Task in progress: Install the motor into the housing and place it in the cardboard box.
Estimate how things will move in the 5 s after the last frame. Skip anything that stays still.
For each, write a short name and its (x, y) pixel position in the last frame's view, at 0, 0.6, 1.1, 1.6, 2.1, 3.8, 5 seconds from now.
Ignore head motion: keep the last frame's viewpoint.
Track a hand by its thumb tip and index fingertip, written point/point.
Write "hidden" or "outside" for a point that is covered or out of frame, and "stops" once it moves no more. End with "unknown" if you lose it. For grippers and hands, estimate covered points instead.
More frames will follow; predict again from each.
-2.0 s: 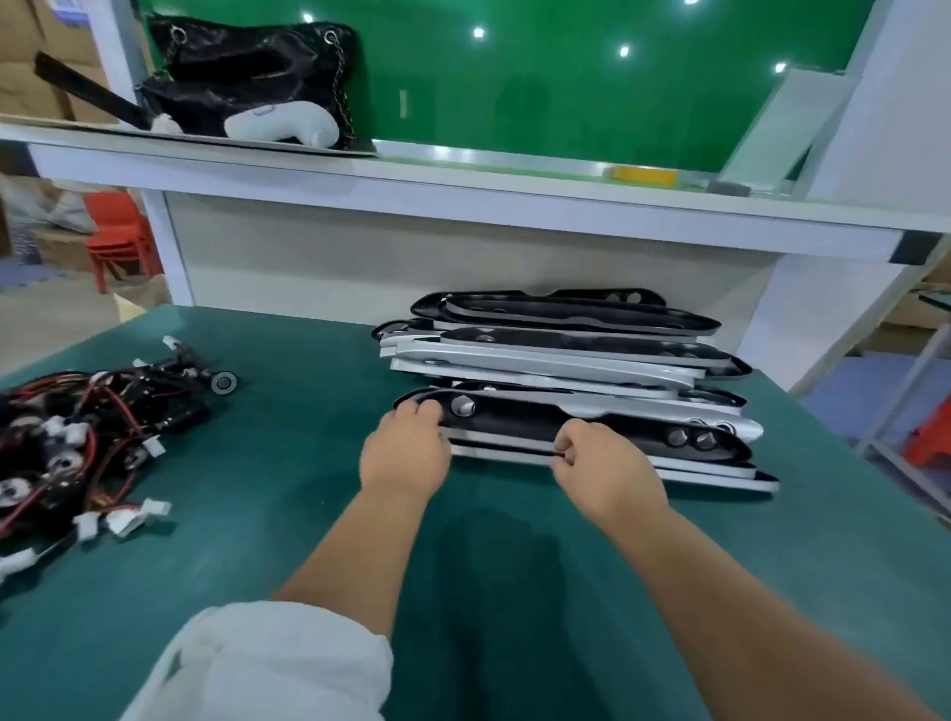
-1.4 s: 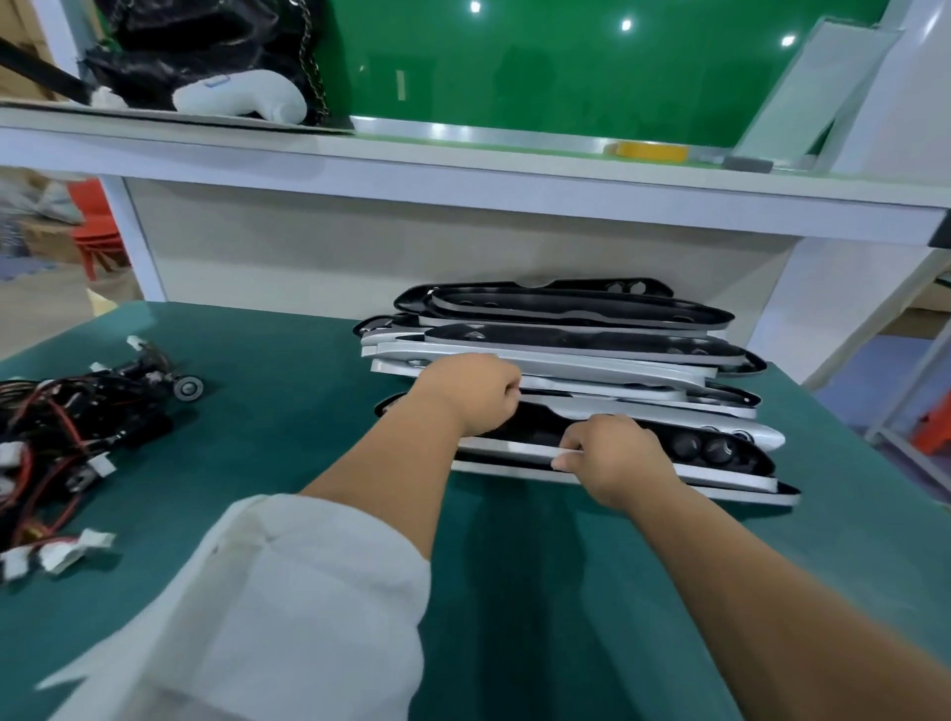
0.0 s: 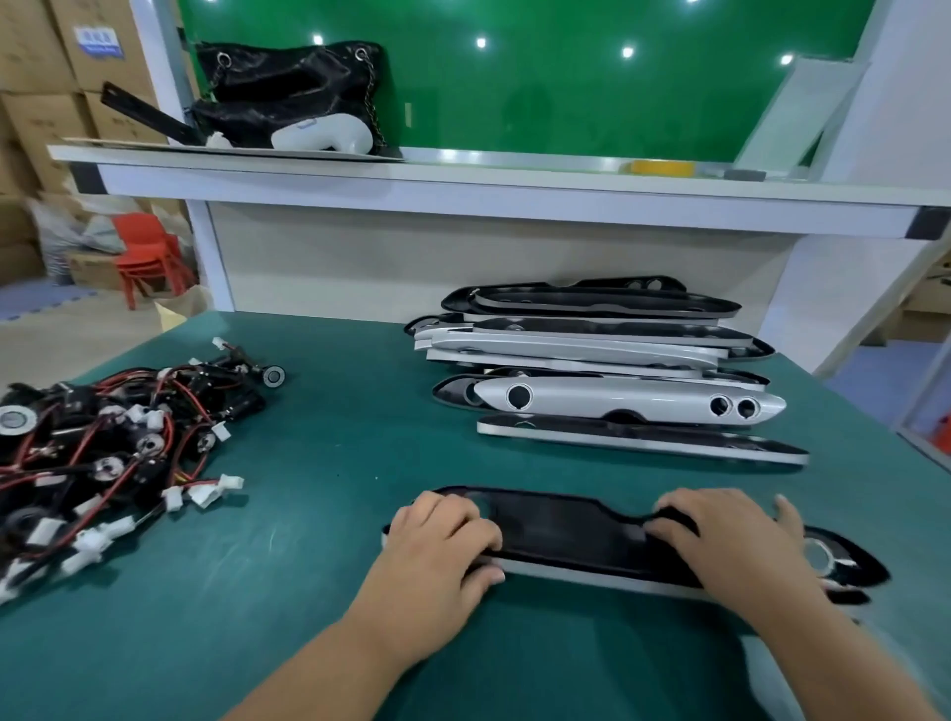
long silver and black plastic housing: (646, 538) (685, 469) (634, 502) (631, 552) (646, 540) (660, 525) (659, 555)
long silver and black plastic housing: (624, 574) (654, 540) (659, 487) stops
black cylindrical motor with red wire: hidden hidden hidden (190, 507) (297, 529) (234, 298) (337, 419)
left hand: (504, 574)/(499, 557) (576, 503)/(545, 473) (360, 421)/(359, 408) (218, 483)/(238, 472) (365, 505)/(357, 502) (284, 282)/(243, 239) (373, 403)/(341, 374)
right hand: (647, 506)/(645, 509) (736, 472)/(728, 479) (693, 531)/(687, 520) (629, 606)/(638, 501) (644, 583)/(654, 498) (650, 563)/(668, 484) (702, 563)/(654, 534)

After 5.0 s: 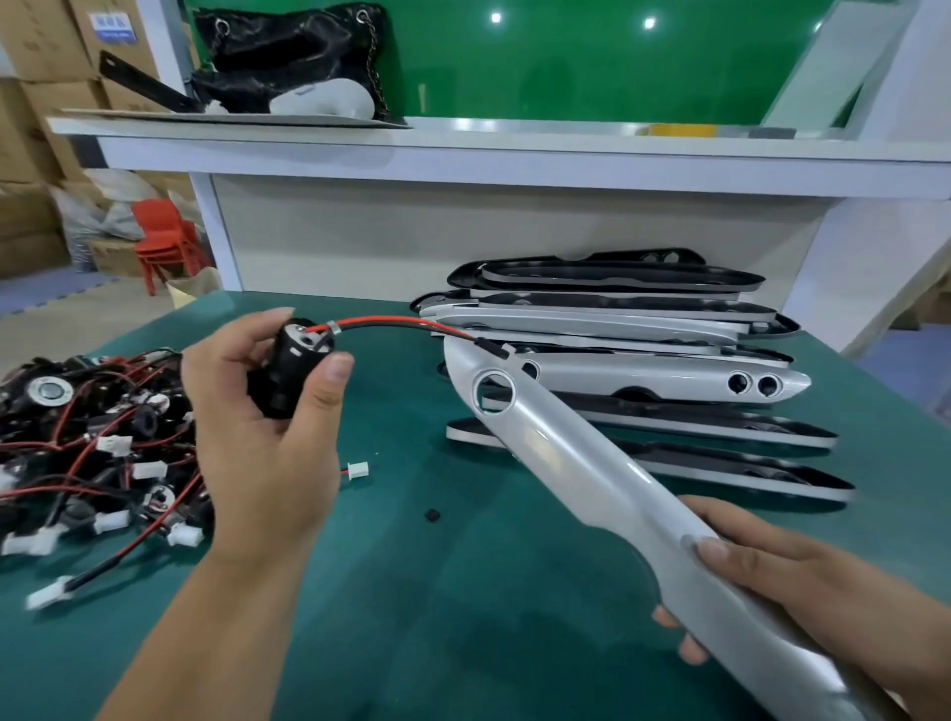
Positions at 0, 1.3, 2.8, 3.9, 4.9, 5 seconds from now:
long silver and black plastic housing: (654, 528) (620, 549) (655, 507) (677, 520) (683, 521) (684, 522)
black cylindrical motor with red wire: (288, 369) (436, 428) (485, 450) (499, 465) (511, 470) (510, 472)
left hand: (333, 354)/(289, 317) (487, 432)/(446, 374) (470, 450)/(461, 416) (489, 460)/(481, 439) (499, 467)/(498, 445) (489, 468)/(496, 448)
right hand: (701, 536)/(650, 506) (688, 665)/(622, 520) (489, 464)/(509, 416) (491, 471)/(533, 450) (476, 503)/(556, 478) (476, 501)/(556, 481)

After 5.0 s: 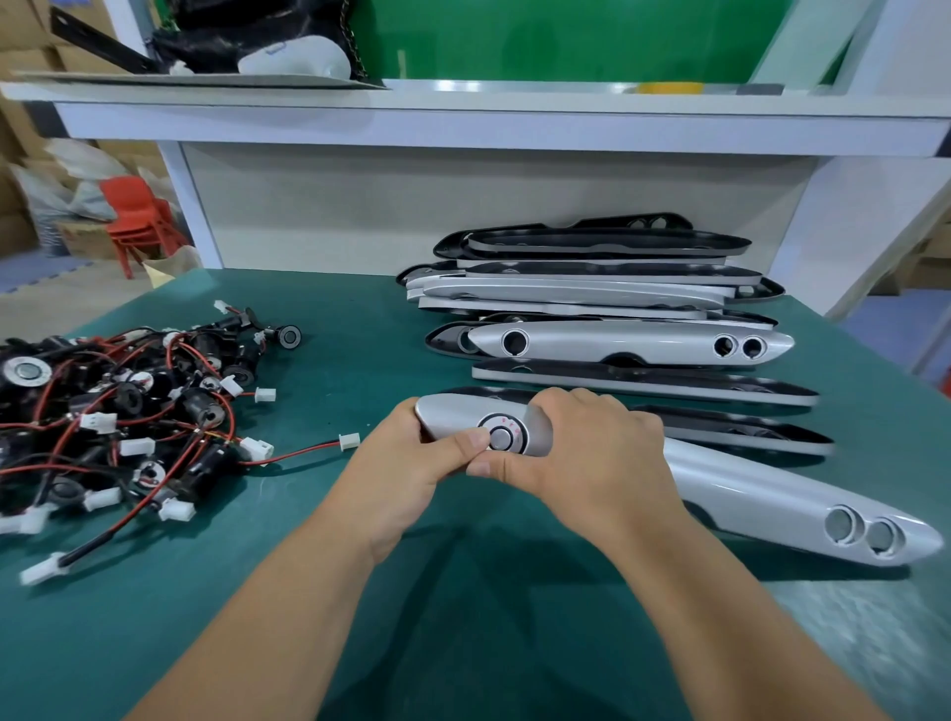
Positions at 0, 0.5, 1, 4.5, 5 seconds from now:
left hand: (480, 433)/(487, 413) (486, 436)/(480, 415) (487, 442)/(448, 402) unknown
right hand: (467, 464)/(546, 443) (469, 461)/(534, 434) (484, 491)/(516, 408) unknown

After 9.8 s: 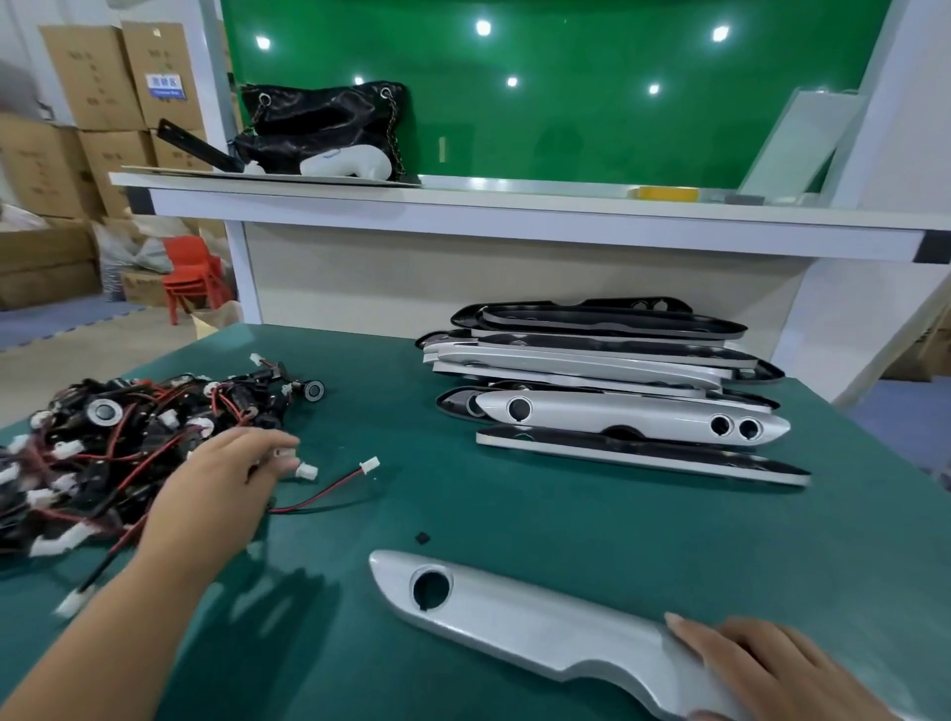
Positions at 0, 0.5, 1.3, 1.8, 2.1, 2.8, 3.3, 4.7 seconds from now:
long silver and black plastic housing: hidden (644, 605) (629, 587) (628, 583) (632, 550) (625, 550) (631, 564) (610, 553)
black cylindrical motor with red wire: hidden (213, 561) (341, 390) (202, 329) (335, 439) (415, 487) (429, 569) (443, 504)

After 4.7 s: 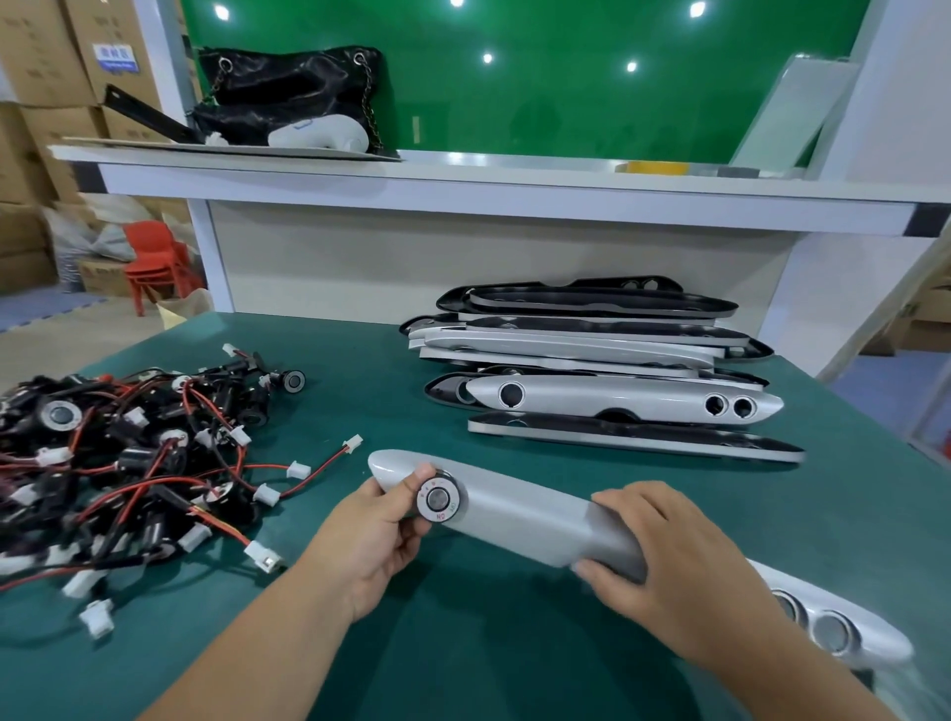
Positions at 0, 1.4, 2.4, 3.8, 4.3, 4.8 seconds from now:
long silver and black plastic housing: (617, 543) (633, 555) (654, 557) (595, 515) hidden hidden
black cylindrical motor with red wire: (438, 498) (469, 470) (480, 479) (432, 471) hidden hidden
left hand: (434, 464)/(429, 476) (468, 469)/(464, 444) (471, 472)/(469, 456) (428, 489)/(391, 434) unknown
right hand: (570, 572)/(584, 503) (460, 493)/(484, 458) (484, 487)/(534, 478) (673, 586)/(683, 503) unknown

